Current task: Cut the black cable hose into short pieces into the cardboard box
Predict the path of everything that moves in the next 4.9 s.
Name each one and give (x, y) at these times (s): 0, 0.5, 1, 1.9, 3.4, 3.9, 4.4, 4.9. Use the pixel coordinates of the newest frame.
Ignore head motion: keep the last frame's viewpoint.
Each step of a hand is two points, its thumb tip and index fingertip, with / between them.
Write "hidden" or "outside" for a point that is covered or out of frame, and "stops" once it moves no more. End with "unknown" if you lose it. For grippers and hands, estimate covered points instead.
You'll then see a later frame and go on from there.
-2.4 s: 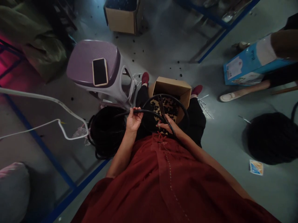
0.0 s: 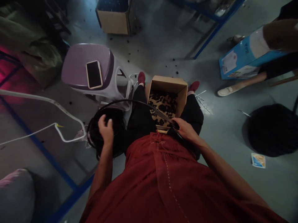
black cable hose: (119, 100) (131, 110) (131, 125) (123, 127) (128, 129) (128, 127) stops
dark scissors: (169, 120) (169, 130) (175, 129) (165, 124) (179, 117) (175, 124) stops
left hand: (109, 120)/(104, 116) (146, 121)/(148, 115) (119, 126)/(120, 124) (146, 133)/(147, 129) (163, 116)/(162, 112) (163, 114)/(162, 110) (163, 117)/(164, 113) (164, 117)/(165, 113)
right hand: (174, 128)/(170, 120) (174, 139)/(169, 132) (179, 135)/(174, 127) (167, 128)/(161, 122) (172, 118)/(172, 111) (173, 129)/(172, 123) stops

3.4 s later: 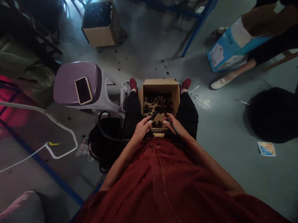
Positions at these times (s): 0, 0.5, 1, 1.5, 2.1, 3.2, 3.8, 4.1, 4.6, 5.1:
black cable hose: (120, 140) (120, 138) (121, 136) (121, 135) (121, 135) (121, 132) (122, 135) stops
dark scissors: (169, 120) (167, 127) (167, 128) (167, 129) (168, 129) (168, 129) (169, 114) (171, 112) (171, 112) (170, 129)
left hand: (152, 122)/(152, 117) (153, 120)/(153, 115) (154, 122)/(155, 117) (155, 122)/(156, 118) (155, 122)/(157, 118) (156, 121)/(158, 118) (158, 127)/(163, 120) (157, 128)/(159, 122) (155, 123)/(157, 120) (154, 122)/(154, 117)
right hand: (163, 122)/(163, 115) (165, 133)/(165, 126) (164, 132)/(163, 126) (163, 133)/(163, 126) (164, 132)/(163, 127) (167, 132)/(165, 130) (163, 122)/(165, 118) (164, 118)/(167, 114) (166, 117)/(167, 114) (168, 136)/(168, 129)

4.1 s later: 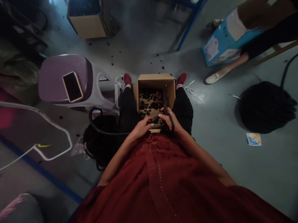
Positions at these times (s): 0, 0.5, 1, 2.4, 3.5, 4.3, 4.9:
dark scissors: (166, 108) (167, 108) (165, 125) (164, 125) (165, 125) (168, 110) (169, 109)
left hand: (153, 125)/(155, 119) (151, 120)/(153, 116) (149, 119)/(150, 113) (151, 121)/(153, 116) (151, 121)/(154, 116) (153, 124)/(156, 119) (150, 121)/(153, 116)
right hand: (159, 114)/(162, 110) (161, 113)/(162, 111) (164, 132)/(164, 125) (162, 129)/(161, 125) (164, 129)/(164, 128) (161, 116)/(163, 112) (163, 114)/(164, 112)

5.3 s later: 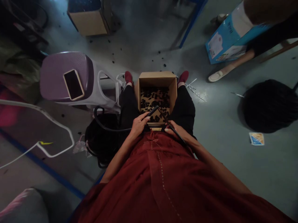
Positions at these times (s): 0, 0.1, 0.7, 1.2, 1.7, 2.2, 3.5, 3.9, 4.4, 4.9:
dark scissors: (167, 121) (167, 123) (166, 123) (166, 122) (166, 122) (166, 124) (171, 113) (174, 109) (173, 109) (168, 120)
left hand: (149, 118)/(150, 112) (149, 118)/(150, 113) (151, 119)/(152, 114) (151, 120)/(153, 115) (151, 120)/(153, 115) (151, 120)/(153, 115) (154, 122)/(157, 117) (155, 125)/(157, 120) (152, 120)/(155, 116) (149, 119)/(150, 113)
right hand: (165, 130)/(165, 124) (165, 131)/(164, 125) (164, 129)/(163, 124) (165, 128)/(163, 125) (163, 127)/(163, 126) (164, 128)/(164, 126) (164, 119)/(167, 116) (165, 116)/(168, 111) (167, 114)/(168, 111) (167, 129)/(167, 125)

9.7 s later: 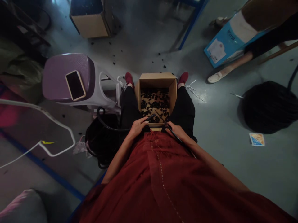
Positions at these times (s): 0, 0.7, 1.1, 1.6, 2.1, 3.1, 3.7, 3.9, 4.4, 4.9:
left hand: (147, 122)/(149, 117) (149, 119)/(149, 114) (150, 121)/(151, 115) (150, 120)/(151, 115) (150, 121)/(151, 116) (151, 121)/(153, 116) (148, 123)/(149, 123) (150, 120)/(151, 126) (152, 119)/(154, 124) (152, 120)/(154, 125)

